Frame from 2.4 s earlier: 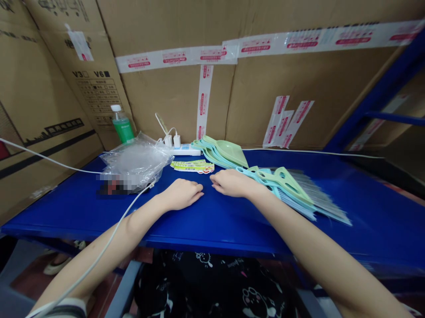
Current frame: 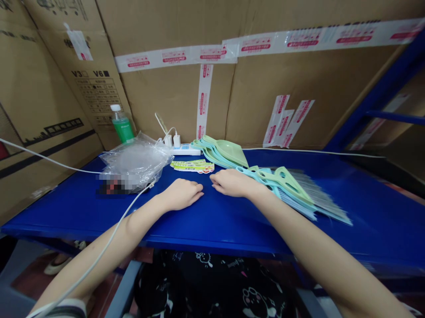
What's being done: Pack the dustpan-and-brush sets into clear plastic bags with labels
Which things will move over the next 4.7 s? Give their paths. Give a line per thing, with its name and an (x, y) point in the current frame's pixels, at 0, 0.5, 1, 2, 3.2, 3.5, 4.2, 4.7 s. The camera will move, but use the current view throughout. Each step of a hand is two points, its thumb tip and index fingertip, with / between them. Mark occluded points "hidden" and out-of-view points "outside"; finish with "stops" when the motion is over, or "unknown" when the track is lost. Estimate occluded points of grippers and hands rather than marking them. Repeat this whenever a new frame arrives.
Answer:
green hand brush: (289, 182) (289, 182) (289, 182) (290, 173) (283, 157) (281, 153) (237, 173) (220, 192)
green dustpan: (229, 150) (229, 150) (229, 150) (229, 150) (233, 152) (231, 148) (209, 192) (219, 216)
left hand: (202, 194)/(194, 198) (201, 194)/(194, 198) (201, 194)/(193, 197) (207, 188)/(201, 189) (228, 160)/(228, 163) (224, 160)/(227, 162) (208, 211)/(209, 212) (219, 230)/(221, 231)
right hand: (215, 184)/(215, 187) (214, 171)/(214, 175) (237, 163)/(235, 156) (262, 159)/(258, 159) (246, 148)/(239, 148) (245, 146)/(238, 143) (210, 174)/(205, 172) (195, 194)/(193, 191)

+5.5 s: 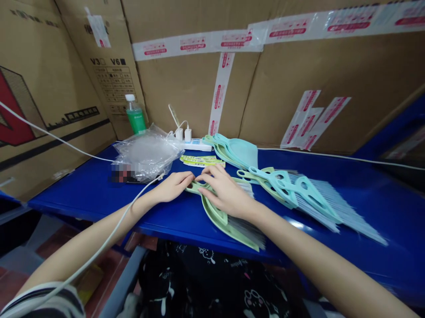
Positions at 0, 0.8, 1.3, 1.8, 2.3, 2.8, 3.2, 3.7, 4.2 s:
green hand brush: (224, 207) (219, 206) (219, 206) (214, 201) stops
green dustpan: (226, 217) (222, 214) (222, 214) (216, 207) stops
colorful paper label: (205, 161) (205, 161) (205, 161) (205, 161) (205, 161) (200, 161) (202, 162) (215, 166) (225, 187)
left hand: (194, 176)/(189, 188) (198, 184)/(201, 190) (197, 186)/(198, 191) (187, 183)/(190, 192) (187, 184)/(189, 193) (188, 179)/(187, 188) (185, 170)/(186, 175) (182, 168)/(183, 170) (183, 172)/(185, 178)
right hand: (198, 188)/(194, 185) (197, 195)/(190, 180) (197, 196)/(189, 181) (221, 166)/(212, 168) (217, 162)/(215, 168) (220, 163)/(214, 168) (221, 164)/(213, 168) (229, 162)/(221, 167) (223, 191)/(215, 194)

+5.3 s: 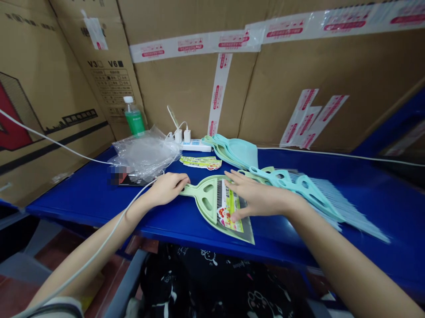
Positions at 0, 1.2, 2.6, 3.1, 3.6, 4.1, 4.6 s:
clear plastic bag: (146, 153) (146, 153) (140, 155) (143, 155) (217, 163) (254, 198) (243, 200)
right hand: (229, 221)/(217, 185) (244, 174)/(235, 173) (162, 158)/(162, 159) (165, 146)/(167, 152) (244, 139)/(238, 150) (265, 167)/(246, 162) (248, 171)/(231, 160)

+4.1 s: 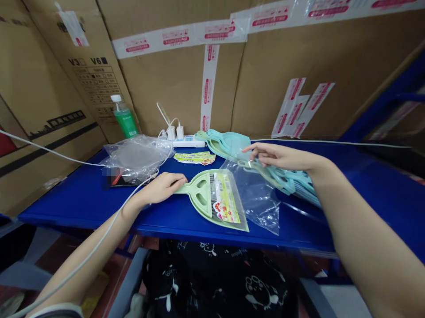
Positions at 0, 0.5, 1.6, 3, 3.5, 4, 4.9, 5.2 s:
green hand brush: (211, 195) (211, 196) (212, 196) (211, 196) (209, 196) (230, 190) (232, 185) (230, 184)
green dustpan: (213, 201) (213, 201) (214, 201) (214, 202) (212, 204) (235, 197) (236, 192) (234, 191)
colorful paper label: (224, 198) (223, 200) (223, 200) (223, 200) (224, 206) (245, 189) (249, 181) (248, 181)
clear plastic bag: (246, 190) (235, 192) (207, 179) (172, 170) (162, 168) (162, 173) (172, 186) (171, 185)
left hand: (187, 180)/(184, 190) (187, 176)/(187, 186) (195, 197)/(199, 178) (162, 166)/(170, 154) (142, 174)/(158, 170) (142, 177)/(156, 176) (163, 172)/(170, 175) (191, 189)/(180, 190)
right hand: (256, 159)/(238, 155) (239, 164)/(223, 154) (225, 169)/(225, 161) (217, 172)/(214, 167) (187, 226)/(186, 174) (209, 195)/(194, 176) (201, 189)/(198, 182) (199, 187)/(197, 180)

